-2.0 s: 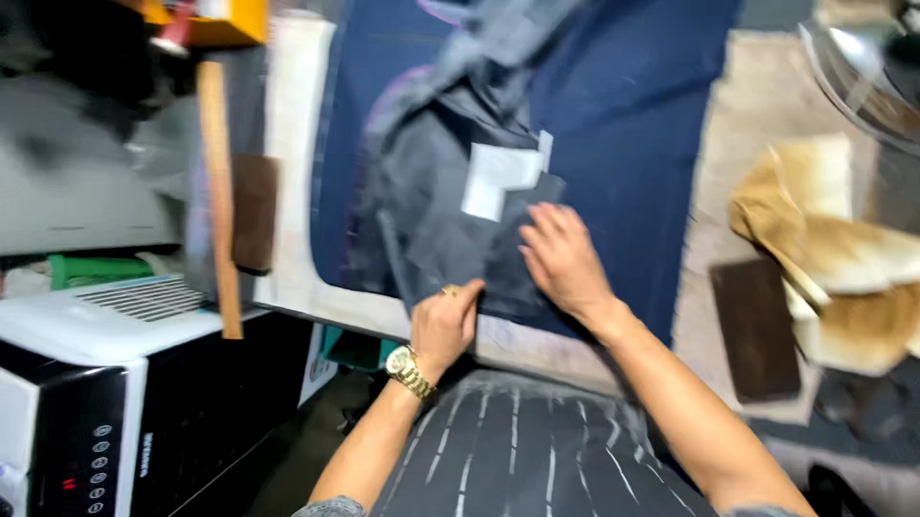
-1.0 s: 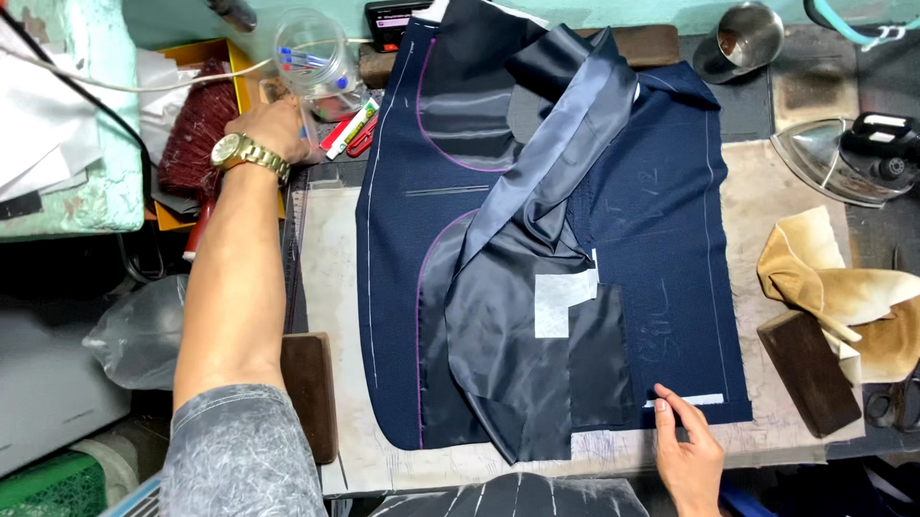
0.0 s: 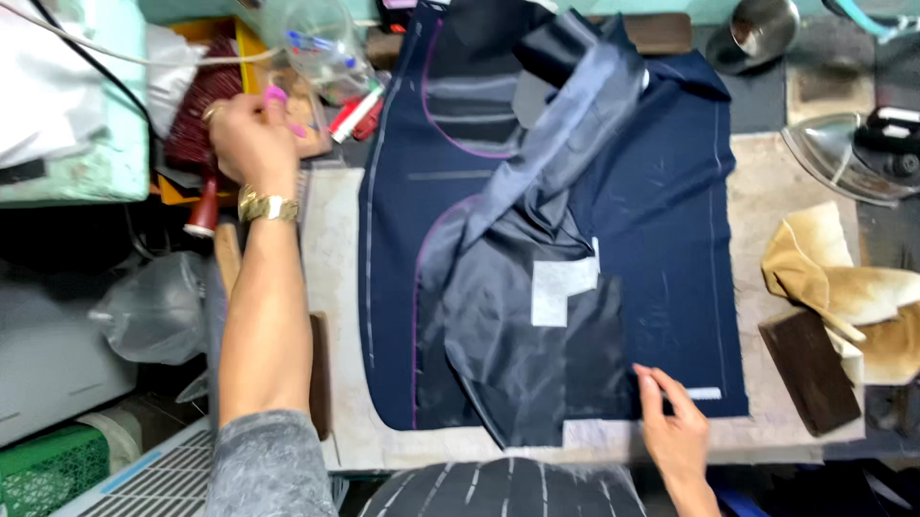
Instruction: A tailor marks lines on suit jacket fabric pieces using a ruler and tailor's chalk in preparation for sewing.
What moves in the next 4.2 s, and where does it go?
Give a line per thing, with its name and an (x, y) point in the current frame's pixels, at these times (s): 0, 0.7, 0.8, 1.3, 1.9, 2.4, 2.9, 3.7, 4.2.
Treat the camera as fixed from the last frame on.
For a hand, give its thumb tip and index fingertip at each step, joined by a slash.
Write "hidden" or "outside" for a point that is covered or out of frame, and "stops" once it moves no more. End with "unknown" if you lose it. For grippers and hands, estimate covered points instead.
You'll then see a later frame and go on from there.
pink tailor's chalk: (275, 95) (743, 366) (759, 377) (696, 365) (678, 354) (696, 315) (681, 282) (656, 276) (656, 272)
left hand: (274, 101)/(269, 105) (513, 155)/(511, 155) (457, 48)/(452, 16) (479, 104)/(486, 89) (364, 217)/(321, 177) (579, 323)/(586, 316) (609, 302)/(618, 290) (608, 296)/(620, 281) (609, 296)/(622, 281)
right hand: (648, 380)/(638, 370) (718, 365)/(707, 350) (740, 375)/(723, 359) (692, 369)/(677, 356) (674, 354)/(662, 342) (670, 326)/(667, 316) (651, 296)/(644, 293) (633, 290)/(636, 284) (631, 283)/(636, 281)

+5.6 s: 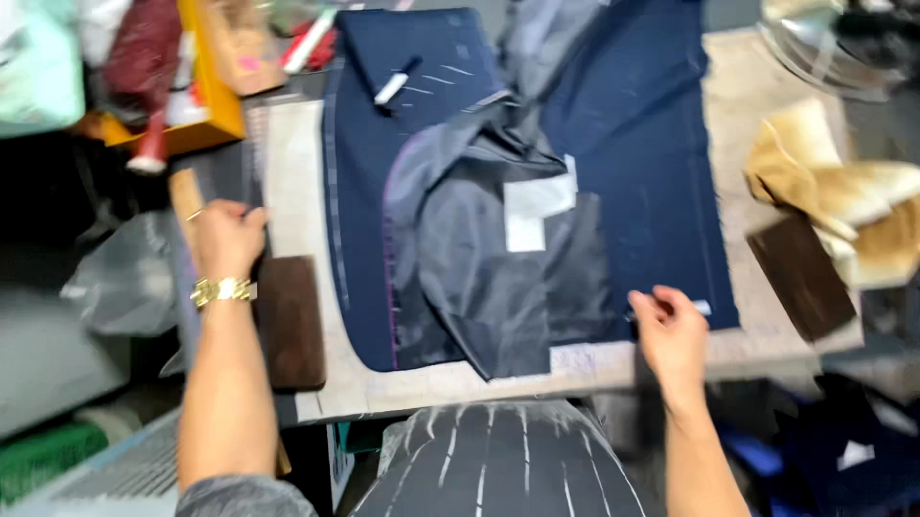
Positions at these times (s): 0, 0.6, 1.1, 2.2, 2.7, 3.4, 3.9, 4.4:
clear plastic ruler: (259, 194) (357, 228) (466, 266) (520, 203) (532, 191) (527, 189) stops
navy jacket piece with satin lining: (517, 158) (507, 157) (480, 160) (467, 144) (477, 173) stops
left hand: (263, 214)/(245, 213) (438, 376)/(439, 361) (487, 272)/(495, 264) (498, 214)/(521, 197) (521, 206)/(527, 186) stops
right hand: (630, 302)/(652, 294) (590, 311)/(595, 279) (535, 123)/(521, 120) (580, 129)/(580, 111) (578, 225)/(582, 216) (571, 226)/(578, 217) stops

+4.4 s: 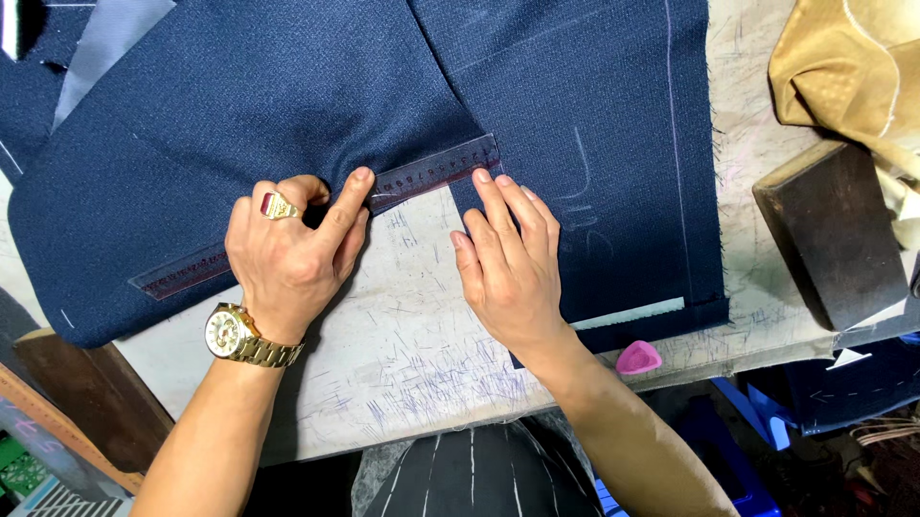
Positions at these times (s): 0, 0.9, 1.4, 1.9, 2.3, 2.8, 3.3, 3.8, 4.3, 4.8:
pink tailor's chalk: (638, 358) (635, 359) (634, 377) (605, 384) (589, 355) (581, 347) (570, 338) (595, 359) (592, 428) (577, 422)
clear plastic ruler: (316, 217) (306, 223) (374, 330) (396, 385) (396, 385) (396, 385) (395, 385) (422, 378) (520, 346) (524, 310)
left hand: (359, 206)/(367, 172) (359, 201)/(366, 168) (400, 308)/(410, 290) (433, 375)/(440, 353) (433, 373)/(439, 351) (431, 373)/(440, 349) (432, 370)/(440, 348) (418, 381)/(418, 353) (530, 328)/(518, 275) (530, 294)/(509, 229)
right hand: (454, 231)/(465, 213) (619, 376)/(649, 349) (621, 384)/(628, 366) (602, 378)/(597, 375) (588, 358)/(584, 341) (585, 352)/(586, 337) (573, 346)/(575, 336) (599, 365)/(601, 363) (574, 411)/(582, 414) (564, 416)/(567, 407)

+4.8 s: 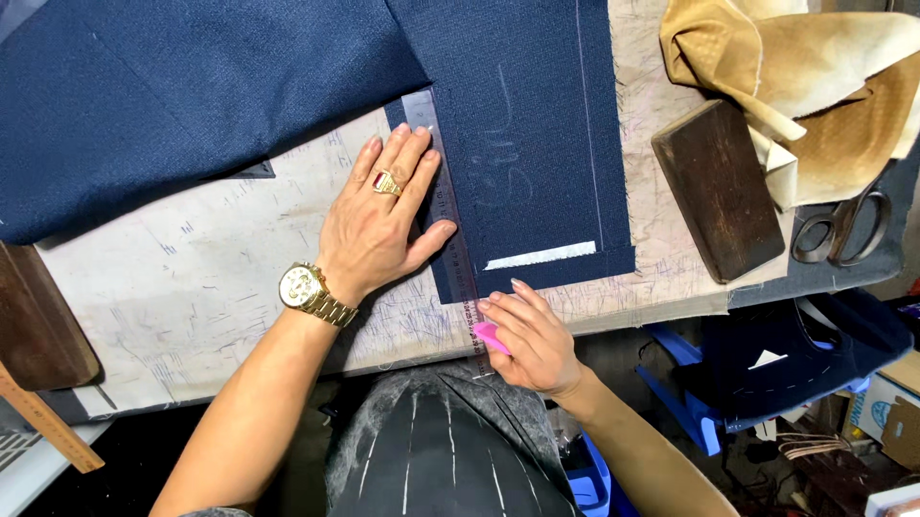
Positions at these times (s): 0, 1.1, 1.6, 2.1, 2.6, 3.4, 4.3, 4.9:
pink tailor's chalk: (492, 337) (490, 332) (489, 332) (517, 291) (446, 90) (467, 208) (552, 340) (561, 334)
clear plastic ruler: (451, 234) (451, 226) (451, 228) (448, 230) (445, 234) (446, 235) (356, 280) (411, 391)
left hand: (459, 222)/(440, 152) (460, 215)/(440, 146) (459, 217)/(439, 146) (458, 216)/(437, 148) (456, 219)/(434, 149) (452, 215)/(431, 149) (376, 255)/(340, 251) (409, 357)/(397, 339)
right hand: (483, 339)/(487, 331) (484, 332)/(487, 327) (484, 332)/(487, 328) (507, 289)/(502, 284) (444, 96)/(447, 86) (462, 217)/(464, 213) (551, 353)/(553, 350) (552, 342)/(552, 343)

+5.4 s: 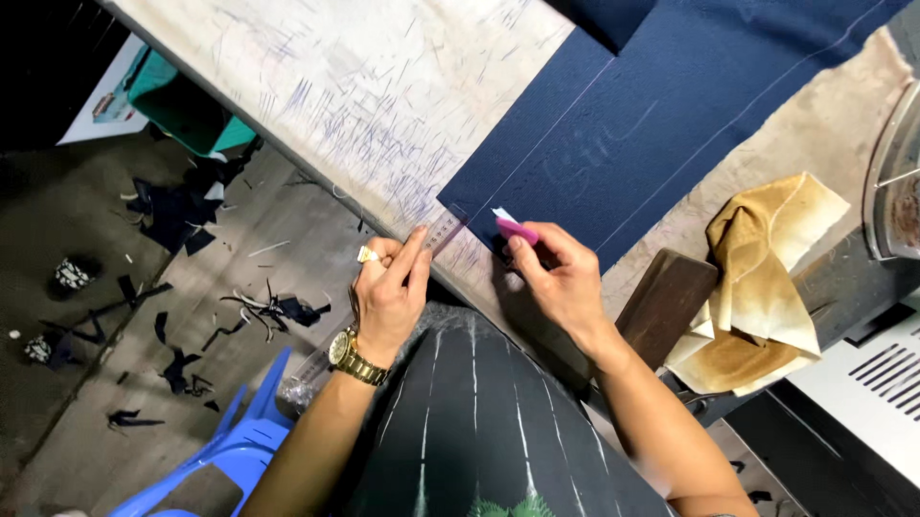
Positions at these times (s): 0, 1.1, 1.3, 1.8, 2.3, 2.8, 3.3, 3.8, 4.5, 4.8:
pink tailor's chalk: (517, 231) (474, 213) (515, 238) (547, 324) (481, 249) (456, 264) (462, 261) (483, 255) (514, 257) (501, 237)
clear plastic ruler: (377, 294) (377, 300) (365, 274) (417, 186) (450, 174) stops
left hand: (421, 255)/(424, 231) (423, 252)/(426, 228) (392, 233)/(392, 229) (445, 193)/(457, 189) (464, 193)/(492, 207) (443, 180)/(481, 206) (438, 178)/(476, 205) (441, 178)/(479, 205) (450, 179)/(481, 204) (459, 176)/(483, 204)
right hand: (510, 241)/(508, 236) (476, 223)/(477, 216) (512, 247)/(514, 241) (527, 320)/(526, 318) (463, 241)/(456, 238) (434, 254)/(442, 256) (440, 250)/(451, 264) (462, 243)/(473, 255) (496, 243)/(505, 250) (485, 214)/(490, 218)

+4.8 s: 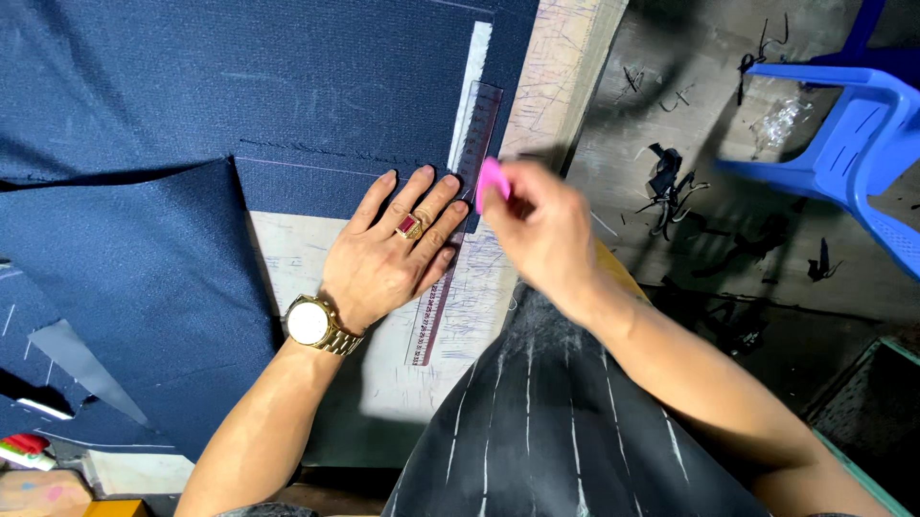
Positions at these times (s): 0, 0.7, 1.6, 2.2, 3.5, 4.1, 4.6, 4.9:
pink tailor's chalk: (492, 184) (498, 312) outside outside hidden hidden hidden hidden
clear plastic ruler: (453, 227) (392, 374) (385, 465) stops
navy jacket piece with satin lining: (141, 172) (141, 172) (141, 172) (134, 225) (204, 252) (197, 280) stops
left hand: (455, 245)/(468, 204) (403, 381)/(378, 369) outside (118, 432)/(95, 434) (347, 354)/(322, 384) (387, 320)/(333, 364) (390, 441)/(369, 453) (386, 435)/(370, 454)
right hand: (477, 196)/(478, 188) (506, 310)/(491, 290) (300, 379)/(302, 375) (30, 188)/outside (424, 201)/(415, 197) (432, 165)/(434, 180) (482, 159)/(466, 163) (515, 209)/(508, 208)

